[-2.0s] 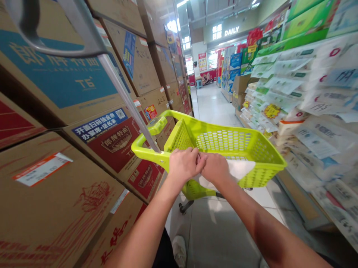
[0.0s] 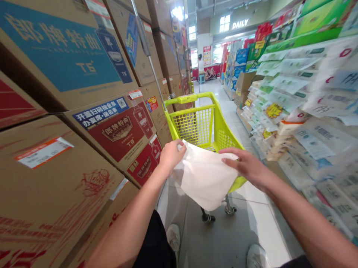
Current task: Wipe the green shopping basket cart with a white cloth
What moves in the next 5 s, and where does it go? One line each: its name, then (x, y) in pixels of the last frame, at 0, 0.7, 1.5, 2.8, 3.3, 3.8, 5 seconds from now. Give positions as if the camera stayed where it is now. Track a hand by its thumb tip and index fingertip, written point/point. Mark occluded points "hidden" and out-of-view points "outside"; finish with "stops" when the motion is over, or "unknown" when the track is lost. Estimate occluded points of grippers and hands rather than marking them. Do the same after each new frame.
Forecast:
green shopping basket cart: (204, 141) (205, 144) (208, 141) stops
white cloth: (206, 176) (225, 180) (226, 173) (230, 172) (243, 169) (230, 170) (210, 177)
left hand: (184, 147)/(185, 146) (208, 175)/(204, 176) (205, 169)/(202, 162) (198, 161)/(197, 162) (199, 164)/(203, 160) (197, 162)/(200, 155) (177, 152)/(181, 138)
right hand: (223, 158)/(219, 154) (213, 167)/(222, 175) (215, 163)/(223, 169) (221, 161)/(226, 169) (202, 166)/(206, 172) (209, 174)/(215, 172) (217, 170)/(219, 170)

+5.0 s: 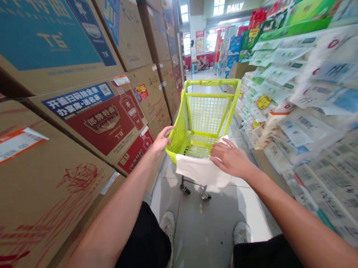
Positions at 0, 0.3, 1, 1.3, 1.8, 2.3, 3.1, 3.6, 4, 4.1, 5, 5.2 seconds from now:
green shopping basket cart: (204, 130) (201, 131) (213, 134) (219, 140) (224, 140) (220, 142) (214, 143) (213, 142) (211, 139) (211, 140) (219, 143) (218, 143)
white cloth: (204, 167) (195, 171) (199, 186) (208, 177) (216, 171) (221, 169) (223, 169) (230, 155) (230, 151) (219, 159) (260, 139) (247, 148)
left hand: (170, 144)/(175, 129) (167, 141)/(170, 132) (167, 146)/(174, 138) (178, 144)/(174, 140) (178, 141)/(175, 139) (172, 141)/(168, 138) (179, 147)/(177, 134) unknown
right hand: (211, 159)/(212, 160) (204, 153)/(208, 157) (198, 145)/(204, 146) (170, 194)/(190, 189) (204, 182)/(207, 180) (201, 179)/(201, 177) (190, 172)/(202, 172) (216, 145)/(222, 154) (212, 145)/(219, 153) (204, 153)/(211, 160) (240, 131)/(242, 136) (230, 138)/(231, 144)

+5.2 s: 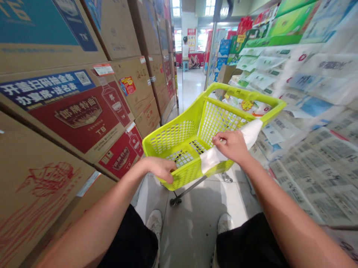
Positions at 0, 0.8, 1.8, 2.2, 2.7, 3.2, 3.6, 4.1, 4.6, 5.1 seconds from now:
green shopping basket cart: (206, 140) (203, 137) (200, 137) (206, 133) (208, 134) (207, 132) (209, 134) (207, 133) (205, 135) (202, 135)
white cloth: (232, 145) (234, 145) (216, 152) (188, 171) (195, 166) (186, 166) (176, 170) (194, 165) (178, 169) (228, 149)
left hand: (168, 183)/(173, 184) (175, 181)/(176, 181) (171, 142)/(167, 137) (153, 140)/(156, 132) (153, 142)/(154, 134) (153, 139)/(156, 133) (154, 140)/(155, 131) (154, 137)/(158, 131) stops
right hand: (217, 136)/(218, 141) (218, 134)/(222, 139) (200, 155)/(207, 153) (167, 181)/(175, 174) (177, 172)/(185, 168) (171, 170)/(175, 169) (157, 177)/(163, 174) (176, 166)/(179, 164) (160, 174)/(165, 173) (205, 149)/(212, 148)

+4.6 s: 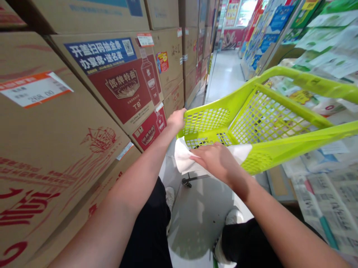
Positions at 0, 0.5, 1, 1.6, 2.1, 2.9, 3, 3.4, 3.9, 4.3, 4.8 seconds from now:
green shopping basket cart: (246, 127) (241, 126) (243, 128) (240, 128) (239, 128) (242, 129) (243, 130) (244, 128) (240, 120) (237, 106) (237, 106)
white cloth: (210, 156) (274, 148) (283, 146) (271, 148) (274, 145) (307, 138) (317, 137) (330, 140) (288, 151) (248, 145) (264, 124)
left hand: (182, 120)/(187, 115) (181, 121)/(185, 114) (183, 119)/(187, 113) (182, 119)/(186, 113) (222, 136)/(215, 134) (210, 143)/(205, 138) (207, 141)/(202, 136) (200, 126)/(193, 129) (209, 114)/(208, 119) (248, 137)/(239, 125) (259, 111)/(259, 101)
right hand: (192, 157)/(194, 157) (243, 142)/(249, 143) (255, 129)/(264, 137) (248, 135)/(254, 142) (255, 130)/(255, 134) (295, 124)/(291, 127) (314, 126)/(303, 129) (357, 129)/(334, 130) (315, 150)/(302, 136) (286, 133)/(279, 116) (316, 85)/(304, 75)

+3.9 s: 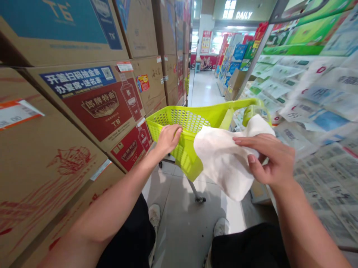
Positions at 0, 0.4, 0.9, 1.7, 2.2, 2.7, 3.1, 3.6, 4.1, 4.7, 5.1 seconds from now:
green shopping basket cart: (199, 134) (190, 126) (190, 126) (189, 132) (195, 132) (193, 134) (196, 134) (188, 135) (185, 135) (188, 135) (189, 131)
white cloth: (232, 156) (207, 154) (214, 137) (215, 146) (205, 144) (224, 140) (239, 136) (217, 140) (213, 142) (219, 151) (223, 144)
left hand: (181, 129)/(183, 132) (205, 148)/(202, 138) (205, 129)/(206, 121) (181, 127)/(180, 138) (172, 123)/(170, 134) (178, 126)/(173, 134) (169, 123)/(169, 136) (176, 129)/(170, 138) (174, 129)/(168, 137) (172, 130)/(166, 138) (166, 121)/(164, 127)
right hand: (246, 154)/(238, 144) (230, 143)/(225, 130) (241, 109)/(235, 102) (202, 137)/(218, 151) (195, 148)/(196, 144) (216, 121)/(218, 129) (238, 113)/(239, 128) (219, 121)/(225, 131) (227, 128)/(231, 139) (224, 129)/(233, 146) (234, 139)/(241, 148)

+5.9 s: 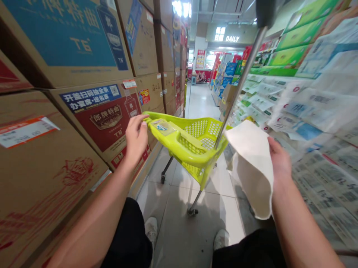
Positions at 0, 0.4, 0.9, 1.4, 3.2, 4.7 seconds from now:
green shopping basket cart: (193, 145) (194, 144) (186, 141) (188, 147) (192, 147) (199, 148)
white cloth: (252, 164) (236, 144) (233, 145) (234, 149) (214, 160) (227, 164)
left hand: (145, 122)/(152, 118) (196, 155)/(195, 135) (220, 154)/(222, 129) (225, 145)/(218, 146) (165, 117)/(155, 101) (179, 146)/(182, 141)
right hand: (263, 135)/(252, 137) (259, 130)/(239, 127) (245, 133)/(222, 124) (246, 134)/(226, 127) (192, 150)/(198, 152) (205, 153)/(218, 159)

